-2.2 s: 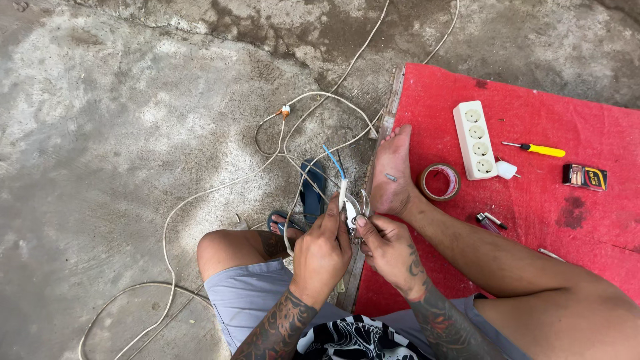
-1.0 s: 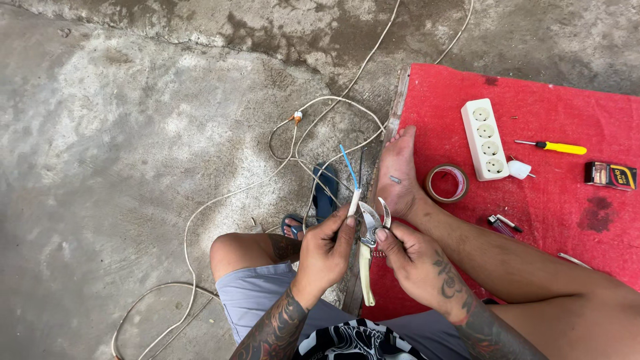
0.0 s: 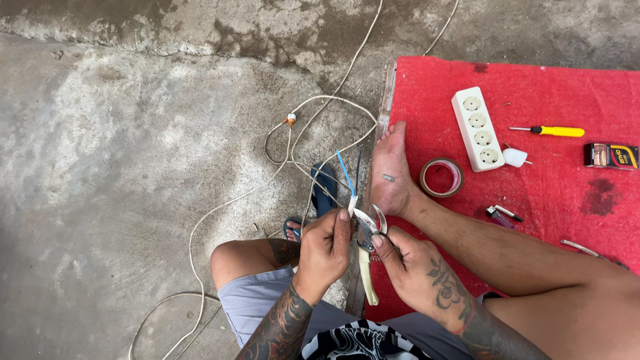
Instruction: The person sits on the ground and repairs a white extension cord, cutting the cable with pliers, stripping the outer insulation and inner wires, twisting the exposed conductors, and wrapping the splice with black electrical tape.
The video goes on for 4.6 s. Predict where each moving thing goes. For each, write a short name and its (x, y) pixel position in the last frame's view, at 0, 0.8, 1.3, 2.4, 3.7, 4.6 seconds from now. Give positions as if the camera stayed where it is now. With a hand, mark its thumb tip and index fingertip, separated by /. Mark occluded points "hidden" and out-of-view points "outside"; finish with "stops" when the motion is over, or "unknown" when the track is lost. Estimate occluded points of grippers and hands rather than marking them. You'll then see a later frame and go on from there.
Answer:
white extension cable: (352, 204) (349, 203) (346, 201) (354, 198) (323, 207) (343, 202)
cream-handled cutting pliers: (367, 243) (368, 237) (375, 237) (374, 233) (338, 233) (382, 232)
left hand: (346, 211)/(346, 231) (345, 218)/(348, 203) (345, 213)/(345, 206) (351, 211)/(349, 202) (324, 229)/(320, 214) (345, 210)/(343, 210)
right hand: (374, 239)/(381, 250) (367, 237)/(370, 243) (375, 240)/(381, 248) (373, 229)/(374, 239) (350, 224)/(351, 241) (388, 224)/(388, 239)

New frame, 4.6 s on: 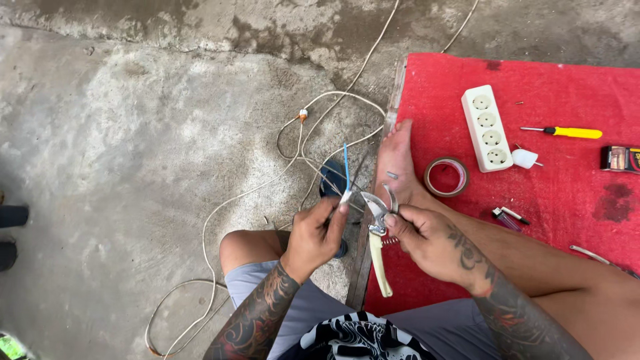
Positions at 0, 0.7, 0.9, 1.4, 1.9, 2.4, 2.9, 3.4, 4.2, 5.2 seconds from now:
white extension cable: (345, 198) (354, 196) (356, 195) (335, 231) (328, 192) (349, 204) (355, 269) (379, 263) (331, 223) (345, 211)
cream-handled cutting pliers: (378, 228) (371, 233) (371, 233) (388, 194) (404, 261) (359, 285) stops
left hand: (346, 206)/(345, 206) (349, 198)/(346, 217) (351, 201)/(346, 208) (315, 244)/(320, 233) (326, 199)/(324, 197) (344, 207)/(346, 214) (354, 279)/(359, 257) (365, 274)/(359, 270) (323, 240)/(324, 241) (345, 233)/(337, 229)
right hand: (389, 221)/(390, 236) (381, 227)/(383, 242) (380, 224)/(383, 243) (370, 184)/(365, 204) (408, 122)/(389, 124) (363, 213)/(367, 193) (377, 275)/(375, 263) (388, 259)/(392, 255) (324, 233)/(313, 206) (345, 216)/(350, 216)

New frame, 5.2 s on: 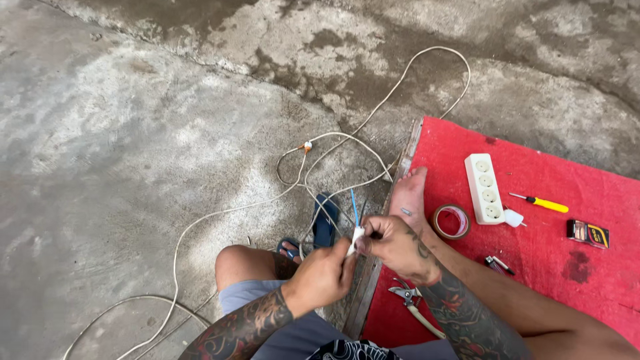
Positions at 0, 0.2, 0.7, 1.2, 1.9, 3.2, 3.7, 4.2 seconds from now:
white extension cable: (356, 238) (360, 215) (381, 250) (428, 263) (444, 245) (345, 231) (377, 211) (369, 232)
left hand: (355, 258)/(348, 253) (360, 227)/(352, 222) (385, 256)/(381, 253) (421, 251)/(410, 246) (440, 250)/(436, 250) (341, 223)/(349, 227) (370, 223)/(367, 236) (362, 247)/(361, 246)
right hand: (354, 243)/(359, 244) (356, 215)/(362, 220) (374, 245)/(377, 256) (416, 258)/(421, 274) (491, 252)/(498, 252) (357, 229)/(350, 235) (382, 197)/(374, 201) (480, 217)/(484, 218)

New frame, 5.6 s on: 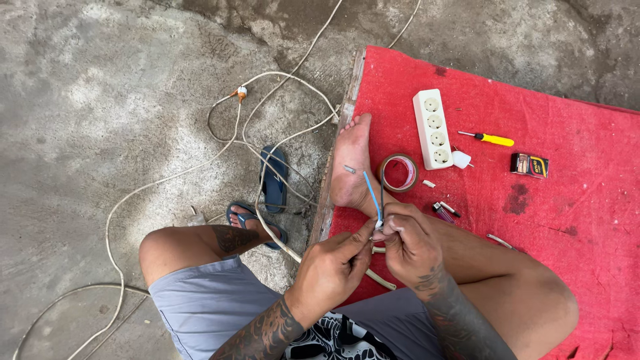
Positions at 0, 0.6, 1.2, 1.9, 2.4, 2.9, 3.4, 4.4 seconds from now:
white extension cable: (378, 225) (335, 207) (335, 168) (337, 164) (351, 159) (341, 145) (326, 149) (346, 150)
left hand: (369, 252)/(377, 217) (333, 222)/(333, 212) (330, 193)/(329, 176) (339, 182)/(336, 167) (349, 185)/(345, 166) (349, 162)/(340, 154) (337, 161)/(327, 147) (348, 175)/(347, 173)
right hand: (387, 224)/(391, 218) (348, 201)/(342, 200) (337, 159)/(333, 162) (343, 159)/(339, 151) (353, 157)/(353, 159) (353, 148)/(351, 144) (337, 155)/(343, 138) (346, 154)/(362, 148)

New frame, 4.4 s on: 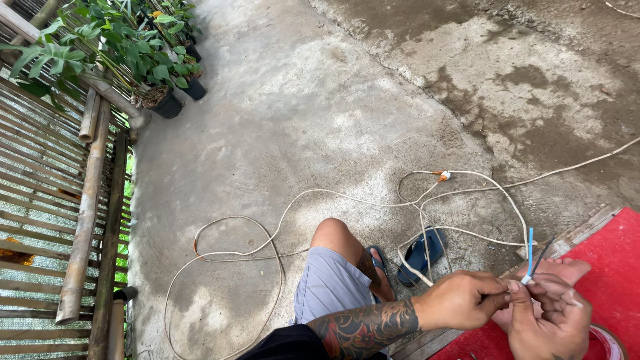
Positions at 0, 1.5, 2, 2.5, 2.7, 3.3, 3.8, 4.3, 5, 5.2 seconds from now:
white extension cable: (524, 281) (481, 296) (489, 295) (490, 300) (480, 298) (481, 314) (482, 306) (488, 306) (492, 307) (496, 309)
left hand: (511, 304)/(510, 302) (482, 308)/(487, 298) (476, 311)/(481, 301) (480, 316)/(485, 302) (471, 312)/(475, 303) (480, 322)/(483, 317) (471, 312)/(487, 296) (470, 318)/(484, 300) (475, 327)/(492, 305) (476, 333)/(487, 318)
right hand: (521, 285)/(545, 293) (498, 298)/(497, 285) (486, 298)/(525, 309) (489, 302)/(513, 315) (481, 303)/(497, 316) (500, 311)/(486, 299) (493, 305)/(493, 295) (492, 308)/(494, 298) (492, 312)/(492, 303) (500, 309)/(497, 306)

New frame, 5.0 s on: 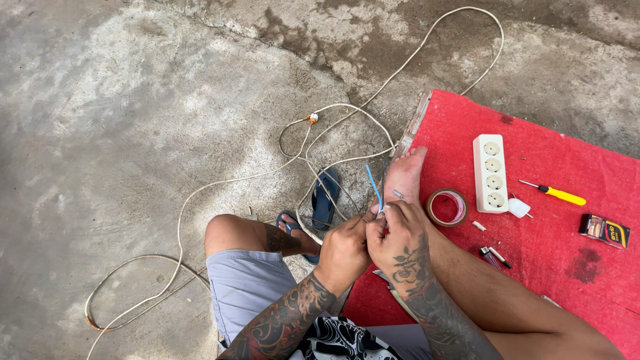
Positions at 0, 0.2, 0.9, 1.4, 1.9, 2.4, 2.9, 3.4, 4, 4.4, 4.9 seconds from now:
white extension cable: (380, 213) (384, 213) (374, 210) (374, 213) (376, 213) (371, 211) (377, 215) (366, 215) (374, 215) (368, 214) (365, 214)
left hand: (376, 235)/(380, 212) (379, 238)/(381, 223) (373, 220)/(372, 208) (372, 226)/(373, 211) (370, 228)/(376, 209) (373, 222)/(373, 209) (370, 230)/(373, 217) (369, 224)/(369, 211) (365, 228)/(369, 213) (369, 225)/(369, 211) (365, 225)/(366, 215)

